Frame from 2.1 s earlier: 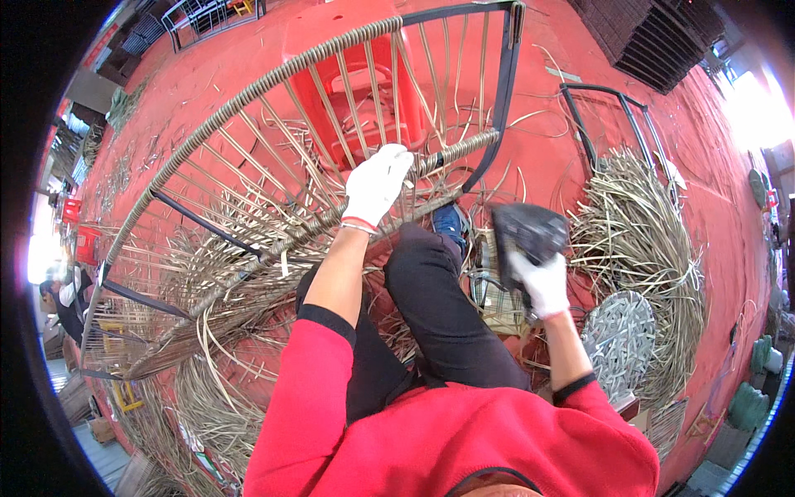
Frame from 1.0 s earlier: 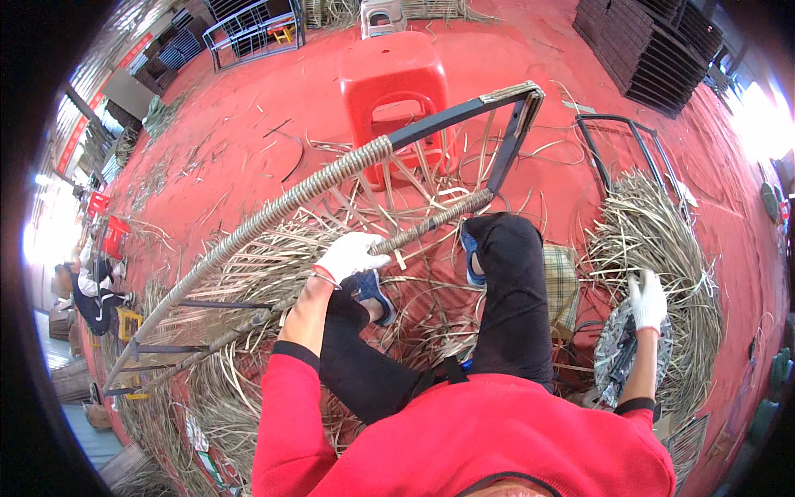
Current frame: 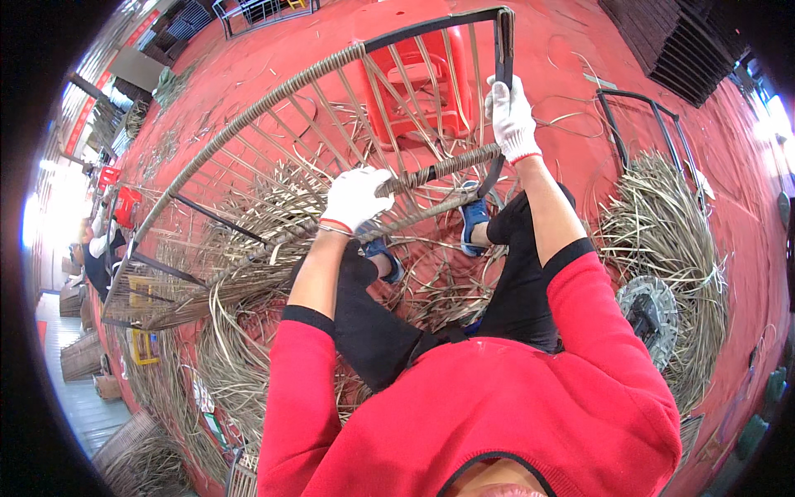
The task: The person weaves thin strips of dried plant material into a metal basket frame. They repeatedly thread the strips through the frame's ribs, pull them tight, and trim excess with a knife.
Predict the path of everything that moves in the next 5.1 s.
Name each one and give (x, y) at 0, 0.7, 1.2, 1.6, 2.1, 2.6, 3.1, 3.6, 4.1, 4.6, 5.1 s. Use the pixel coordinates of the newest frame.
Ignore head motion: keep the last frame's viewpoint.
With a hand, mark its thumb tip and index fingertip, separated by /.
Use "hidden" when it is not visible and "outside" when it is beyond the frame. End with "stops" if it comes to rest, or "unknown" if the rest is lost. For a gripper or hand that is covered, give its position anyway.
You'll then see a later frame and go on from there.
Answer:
metal basket frame with woven ribs: (304, 174) (303, 181) (294, 197) (281, 200) (277, 193) (293, 196) (296, 181) (301, 192) (304, 183) (312, 177) (307, 177)
long tan weaving strip: (395, 93) (402, 97) (405, 91) (403, 57) (401, 61) (483, 6) (397, 105) (415, 83) (463, 85) (565, 38) (389, 96)
left hand: (395, 202)/(387, 182) (425, 193)/(412, 182) (428, 193)/(418, 187) (426, 196)/(418, 185) (401, 82)/(392, 59) (399, 80)/(386, 67) (390, 74)/(393, 76) (392, 70)/(395, 69) (406, 80)/(401, 58) (403, 78)/(395, 62) (392, 68)/(393, 79)
right hand: (495, 86)/(491, 86) (402, 131)/(416, 95) (388, 110)/(397, 92) (385, 43)/(398, 43) (378, 60)/(402, 50) outside (388, 114)/(403, 97) (407, 51)/(410, 41) (393, 51)/(397, 39) (701, 82)/(713, 68) (396, 113)/(403, 97)

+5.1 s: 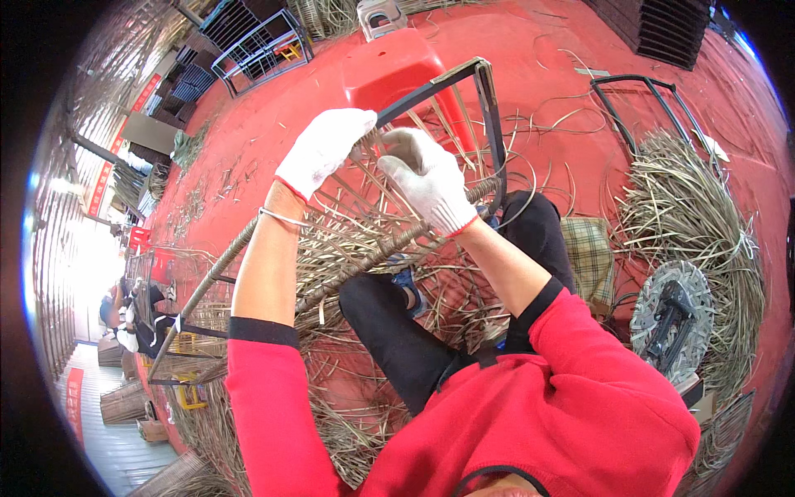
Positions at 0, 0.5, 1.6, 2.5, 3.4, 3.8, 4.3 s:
metal basket frame with woven ribs: (317, 230) (324, 228) (326, 225) (323, 230) (325, 230) (333, 225) (334, 224)
long tan weaving strip: (379, 143) (406, 139) (448, 130) (468, 141) (412, 142) (417, 130) (410, 144)
left hand: (369, 121)/(374, 129) (376, 129)/(365, 116) (386, 123)/(375, 106) (389, 120)/(378, 104) (376, 115)/(376, 108) (370, 125)/(377, 121) (374, 123)/(378, 117)
right hand: (380, 161)/(385, 145) (360, 96)/(372, 87) (692, 152)/(666, 160) (564, 187)/(557, 191) (677, 160)/(686, 117) (397, 165)/(408, 131) (415, 183)/(412, 187)

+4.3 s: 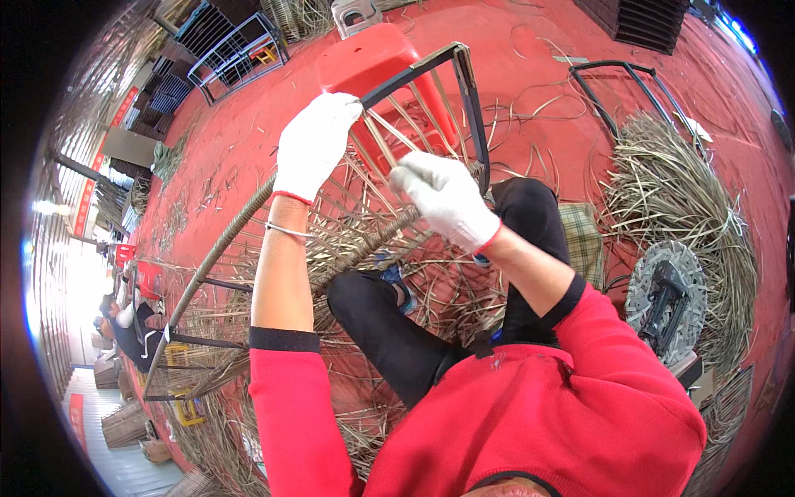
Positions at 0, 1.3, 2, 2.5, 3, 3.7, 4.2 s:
metal basket frame with woven ribs: (317, 224) (296, 231) (293, 231) (288, 242) (288, 239) (312, 218) (312, 218)
long tan weaving strip: (391, 134) (413, 129) (404, 147) (369, 88) (346, 68) (401, 133) (411, 143)
left hand: (353, 115)/(357, 109) (366, 118)/(362, 98) (362, 115)/(359, 103) (365, 140)/(352, 96) (372, 123)/(347, 100) (399, 157)/(387, 146) (407, 168)/(404, 165)
right hand: (398, 174)/(396, 179) (476, 160)/(481, 165) (441, 208)/(443, 203) (394, 23)/(384, 47) (298, 6)/(291, 17) (394, 191)/(387, 185) (443, 220)/(438, 204)

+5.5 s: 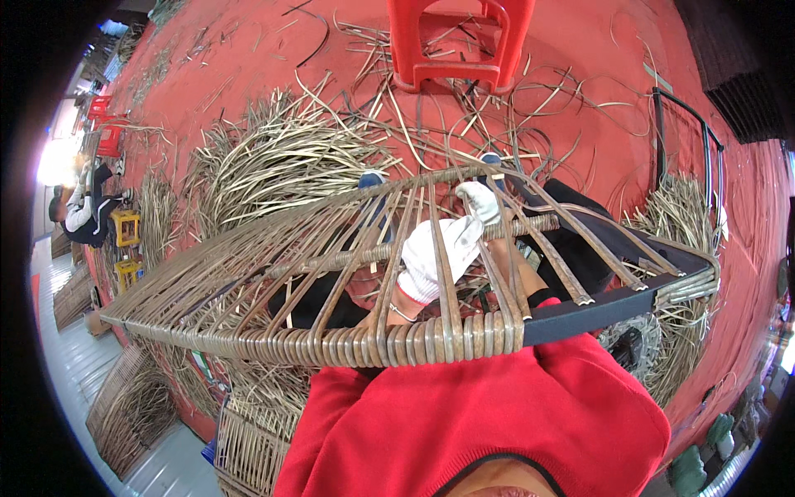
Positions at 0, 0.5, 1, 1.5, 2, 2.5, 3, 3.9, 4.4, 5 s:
metal basket frame with woven ribs: (373, 267) (364, 249) (367, 284) (344, 145) (348, 105) (358, 96) (360, 108) (306, 139) (296, 152) (307, 160)
long tan weaving strip: (491, 267) (493, 249) (482, 295) (427, 113) (416, 77) (406, 74) (415, 65) hidden hidden hidden
left hand: (463, 253)/(467, 240) (466, 247)/(472, 230) (469, 258)/(477, 240) (463, 203)/(459, 181) (459, 165)/(456, 140) (459, 163)/(450, 139) (466, 163)/(452, 139) (439, 164)/(439, 134) (457, 164)/(449, 133) (440, 138)/(447, 115)
right hand: (479, 205)/(477, 196) (495, 221)/(492, 214) (486, 212)/(483, 207) (465, 172)/(465, 169) (463, 192)/(463, 191) (441, 189)/(443, 190) (441, 196)/(444, 193) (477, 184)/(477, 180) (475, 138)/(473, 129) (465, 113)/(462, 114)

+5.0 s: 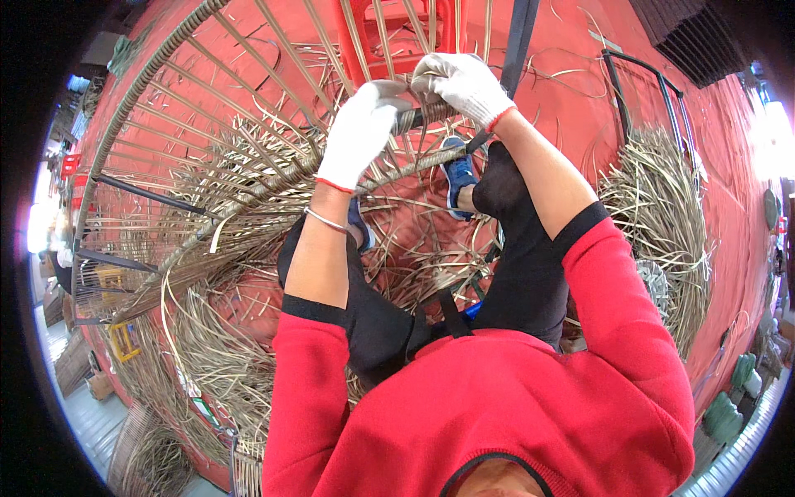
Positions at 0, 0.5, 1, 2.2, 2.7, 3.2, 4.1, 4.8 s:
short tan weaving strip: (422, 112) (420, 110) (399, 115) (392, 103) (395, 109) (405, 128) (395, 124) (407, 131)
left hand: (397, 109)/(401, 89) (393, 122)/(397, 101) (383, 128)/(381, 99) (402, 128)/(383, 101) (408, 127)/(388, 104) (400, 143)/(399, 108) (374, 118)/(394, 96) (386, 117)/(397, 102)
right hand: (418, 81)/(416, 86) (416, 84)/(412, 81) (395, 86)/(385, 83) (393, 86)/(380, 80) (405, 89)/(390, 81) (386, 91)/(391, 90) (382, 141)/(401, 132) (406, 162)/(424, 165)

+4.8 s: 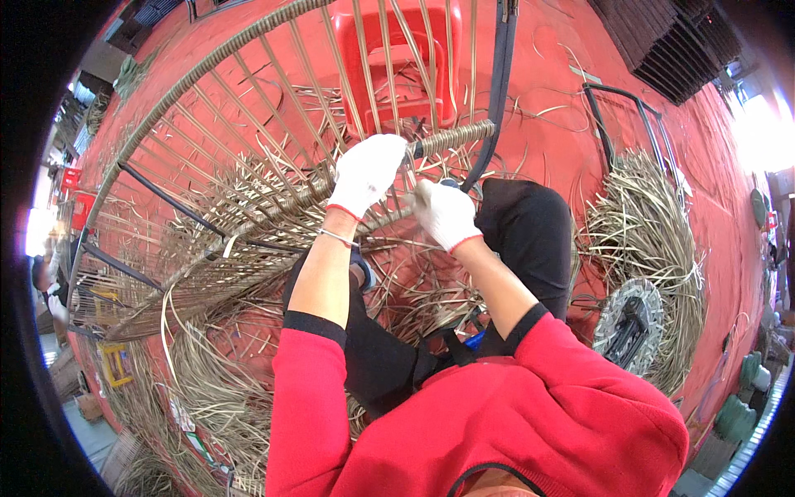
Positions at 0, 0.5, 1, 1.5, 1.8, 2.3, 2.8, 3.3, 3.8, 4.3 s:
short tan weaving strip: (410, 171) (413, 174) (401, 167) (398, 138) (393, 141) (388, 137) (389, 146) (395, 137) (398, 133) (392, 141)
left hand: (391, 158)/(400, 144) (399, 169)/(404, 148) (406, 172)/(406, 150) (403, 134)/(402, 141) (393, 125)/(392, 132) (389, 127)/(392, 136) (390, 137)/(396, 146) (398, 148)/(397, 152) (392, 148)/(397, 150) (396, 128)/(399, 137)
right hand: (409, 201)/(425, 203) (423, 180)/(417, 196) (407, 182)/(401, 185) (569, 167)/(561, 160) (615, 314)/(633, 303) (603, 270)/(613, 258) (410, 170)/(409, 167) (407, 169)/(410, 166) (407, 168)/(413, 165) (410, 180)/(419, 174)

